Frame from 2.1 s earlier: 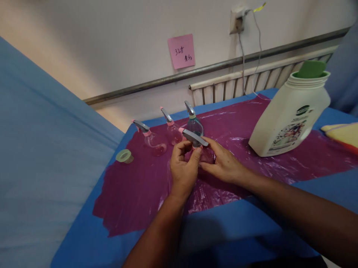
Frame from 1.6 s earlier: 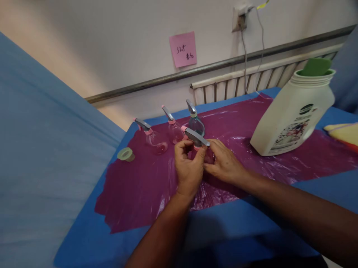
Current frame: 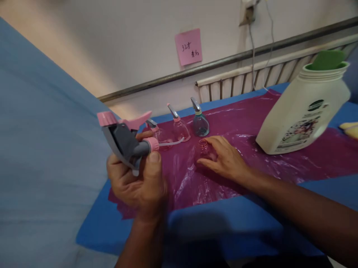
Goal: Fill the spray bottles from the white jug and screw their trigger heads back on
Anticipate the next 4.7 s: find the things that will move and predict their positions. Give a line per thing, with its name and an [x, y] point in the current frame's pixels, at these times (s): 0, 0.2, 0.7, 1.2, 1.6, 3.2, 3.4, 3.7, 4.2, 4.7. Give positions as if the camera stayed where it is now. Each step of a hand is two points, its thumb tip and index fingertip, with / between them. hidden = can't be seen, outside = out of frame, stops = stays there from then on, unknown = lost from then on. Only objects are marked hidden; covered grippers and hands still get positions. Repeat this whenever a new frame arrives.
clear pink spray bottle: [206, 154] [207, 155] [207, 155] [206, 151] [209, 147] stops
pink and grey trigger head: [124, 140] [152, 162] [145, 184] [141, 182] stops
white jug with green spout: [303, 110] [303, 110] [303, 110] [303, 110] [303, 110] hidden hidden [292, 120] [283, 124] [288, 117]
left hand: [159, 151]/[139, 146] [155, 169]/[148, 160] [140, 187]/[151, 177] [189, 173]/[183, 144] [217, 160]/[211, 135] [214, 159]/[207, 134] [215, 158]/[205, 134] [214, 159]/[208, 135] stops
right hand: [199, 160]/[199, 142] [199, 160]/[201, 143] [200, 160]/[201, 142] [201, 157]/[203, 139] [205, 150]/[206, 137] unknown

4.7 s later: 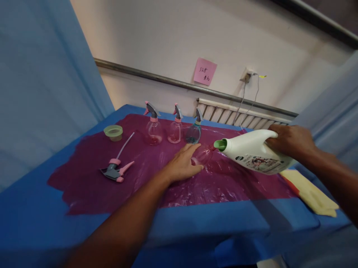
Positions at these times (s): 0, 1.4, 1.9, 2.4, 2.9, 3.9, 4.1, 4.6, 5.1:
right hand: [267, 137]/[269, 137] [270, 134]/[273, 134] [270, 133]/[276, 133] stops

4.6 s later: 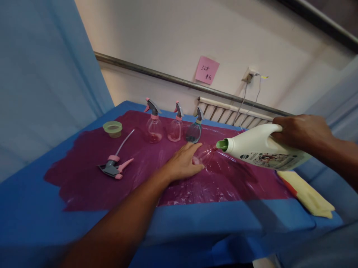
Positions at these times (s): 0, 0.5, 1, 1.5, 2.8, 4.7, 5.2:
clear pink spray bottle: [204, 156] [204, 156] [204, 156] [204, 156] [203, 155] [195, 153] [200, 162]
pink and grey trigger head: [112, 169] [112, 169] [112, 169] [112, 169] [112, 169] [112, 169] [111, 183]
left hand: [202, 166]/[203, 145] [202, 166]/[203, 145] [202, 167]/[202, 145] [203, 167]/[203, 145] [202, 166]/[202, 142] [196, 163]/[195, 150] [204, 170]/[203, 149]
right hand: [272, 133]/[276, 133] [272, 133]/[277, 132] [272, 133]/[277, 132] [272, 132]/[277, 132] [268, 135]/[271, 136] [176, 180]/[169, 181] [114, 179]/[112, 175]

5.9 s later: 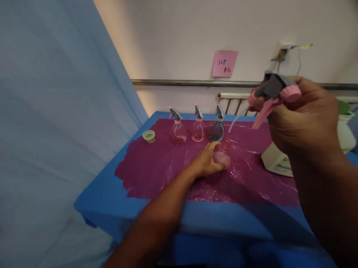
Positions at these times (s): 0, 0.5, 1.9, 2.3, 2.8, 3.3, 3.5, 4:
pink and grey trigger head: [274, 91] [235, 129] [233, 139] [227, 136] [229, 137] [229, 132] stops
left hand: [227, 167]/[222, 143] [228, 166]/[223, 144] [229, 166]/[226, 145] [229, 165]/[228, 138] [229, 166]/[227, 135] stops
right hand: [255, 97]/[262, 90] [227, 133]/[233, 127] [227, 145]/[228, 139] [224, 143]/[231, 139] [231, 143]/[236, 126] [222, 143]/[233, 129] [221, 143]/[230, 129] [230, 144]/[230, 131]

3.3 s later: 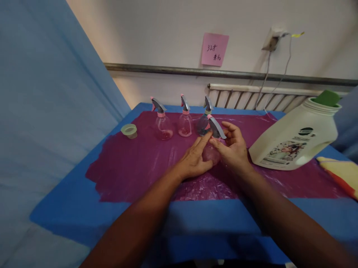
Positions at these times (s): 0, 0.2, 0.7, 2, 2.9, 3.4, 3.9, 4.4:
clear pink spray bottle: [211, 153] [212, 153] [212, 152] [213, 152] [211, 151] [227, 129] stops
pink and grey trigger head: [216, 128] [217, 127] [218, 127] [219, 127] [222, 126] [240, 107] stops
clear teal spray bottle: [203, 124] [203, 124] [203, 124] [203, 124] [203, 124] [203, 124] [203, 124] [205, 132]
left hand: [213, 163]/[212, 131] [212, 163]/[213, 129] [213, 162]/[213, 128] [214, 162]/[214, 128] [215, 161]/[208, 128] [205, 149]/[207, 137] [204, 148]/[206, 138] [204, 143]/[200, 129]
right hand: [209, 140]/[220, 124] [207, 140]/[218, 125] [216, 141]/[217, 126] [214, 140]/[225, 118] [215, 135]/[225, 123] [232, 113]/[241, 107] [223, 118]/[229, 103] [205, 116]/[209, 112]

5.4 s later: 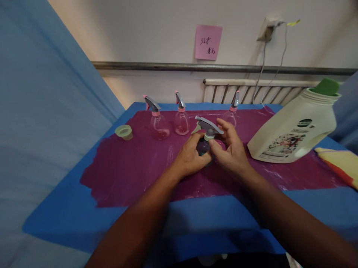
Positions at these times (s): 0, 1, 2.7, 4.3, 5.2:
white jug with green spout: [295, 127] [295, 127] [295, 127] [296, 132] [281, 137]
clear teal spray bottle: [204, 146] [204, 148] [214, 137] [207, 148] [210, 147]
green and grey trigger head: [208, 127] [208, 130] [127, 181] stops
left hand: [212, 150]/[209, 137] [209, 151]/[211, 140] [216, 153]/[208, 129] [208, 160]/[208, 136] [210, 161]/[212, 136]
right hand: [208, 141]/[215, 120] [206, 141]/[218, 117] [166, 159]/[154, 148] [315, 130]/[311, 129] [303, 121]/[308, 122]

